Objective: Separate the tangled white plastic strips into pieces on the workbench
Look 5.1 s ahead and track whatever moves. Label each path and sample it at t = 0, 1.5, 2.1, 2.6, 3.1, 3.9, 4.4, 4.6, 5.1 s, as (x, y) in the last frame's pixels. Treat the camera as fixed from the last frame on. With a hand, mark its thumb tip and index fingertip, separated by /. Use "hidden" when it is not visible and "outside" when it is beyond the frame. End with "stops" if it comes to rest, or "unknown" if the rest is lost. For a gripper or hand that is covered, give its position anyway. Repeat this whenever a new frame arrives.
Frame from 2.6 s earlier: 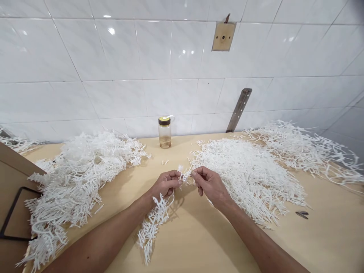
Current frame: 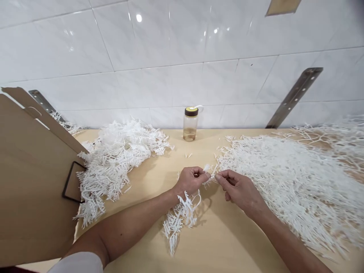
left hand: (212, 175)/(207, 180) (216, 172)/(206, 179) (216, 178)/(211, 182) (219, 178)/(210, 185) (220, 180)/(211, 186) (215, 172)/(205, 180) (221, 177)/(209, 182) stops
right hand: (216, 176)/(217, 180) (221, 175)/(217, 175) (220, 175)/(217, 178) (221, 178)/(219, 178) (247, 167)/(246, 168) (221, 175)/(216, 176) (220, 177)/(219, 178) stops

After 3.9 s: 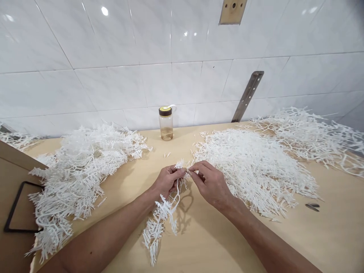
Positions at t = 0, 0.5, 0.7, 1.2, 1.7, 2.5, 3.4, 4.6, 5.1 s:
branched sprig of white plastic strips: (164, 210) (166, 211) (166, 211) (166, 212) (166, 214) (166, 212) (170, 216) (167, 212) (168, 210)
right hand: (193, 171)/(189, 172) (194, 173)/(193, 174) (195, 172)/(193, 175) (194, 173)/(193, 174) (216, 159)/(215, 158) (192, 173)/(189, 174) (192, 178)/(193, 183) (198, 167)/(198, 164) (190, 174)/(187, 172)

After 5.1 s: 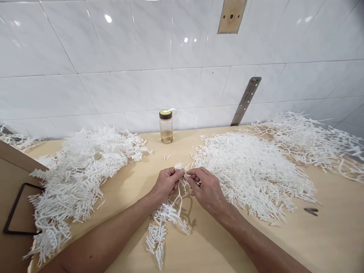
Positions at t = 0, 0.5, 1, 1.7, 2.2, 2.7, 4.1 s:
right hand: (189, 177)/(186, 175) (189, 177)/(188, 176) (190, 178)/(189, 182) (190, 180)/(189, 183) (190, 179)/(188, 182) (189, 179)/(189, 182) (211, 163)/(212, 163)

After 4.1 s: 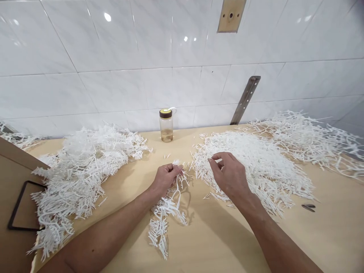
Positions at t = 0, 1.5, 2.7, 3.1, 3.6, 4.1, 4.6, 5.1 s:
branched sprig of white plastic strips: (167, 207) (164, 207) (161, 214) (160, 215) (163, 219) (162, 219) (162, 217) (164, 214)
left hand: (184, 165)/(180, 175) (182, 164)/(182, 168) (195, 180)/(196, 191) (193, 186)/(193, 201) (189, 180)/(187, 177) (187, 182)/(192, 178) (189, 180)/(190, 184) (194, 178)/(191, 186)
right hand: (210, 160)/(212, 160) (220, 156)/(224, 154) (197, 168)/(193, 165) (191, 177)/(190, 181) (194, 171)/(195, 178) (192, 173)/(193, 179) (194, 175)/(194, 182) (198, 177)/(196, 181)

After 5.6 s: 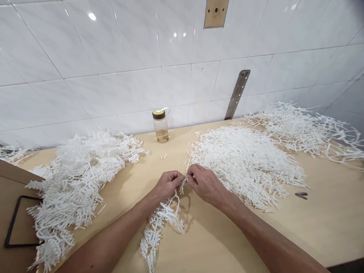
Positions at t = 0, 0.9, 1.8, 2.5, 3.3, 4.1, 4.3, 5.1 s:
right hand: (191, 175)/(189, 179) (187, 176)/(186, 179) (191, 170)/(191, 175) (195, 170)/(193, 174) (189, 176)/(186, 177) (205, 161)/(204, 160) (187, 176)/(187, 180) (190, 178)/(189, 184)

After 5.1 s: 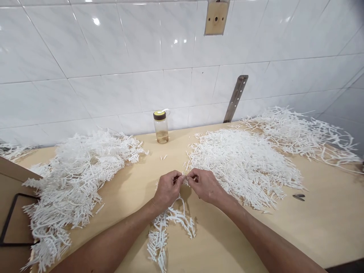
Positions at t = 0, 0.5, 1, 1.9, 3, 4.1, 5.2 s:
left hand: (185, 176)/(185, 182) (180, 181)/(180, 187) (183, 176)/(180, 183) (185, 177)/(184, 184) (181, 171)/(180, 177) (183, 174)/(181, 182) (183, 170)/(179, 180)
right hand: (190, 178)/(189, 184) (189, 181)/(189, 186) (198, 165)/(198, 168) (190, 178)/(189, 184) (187, 171)/(186, 176) (186, 179)/(183, 183) (187, 177)/(187, 180)

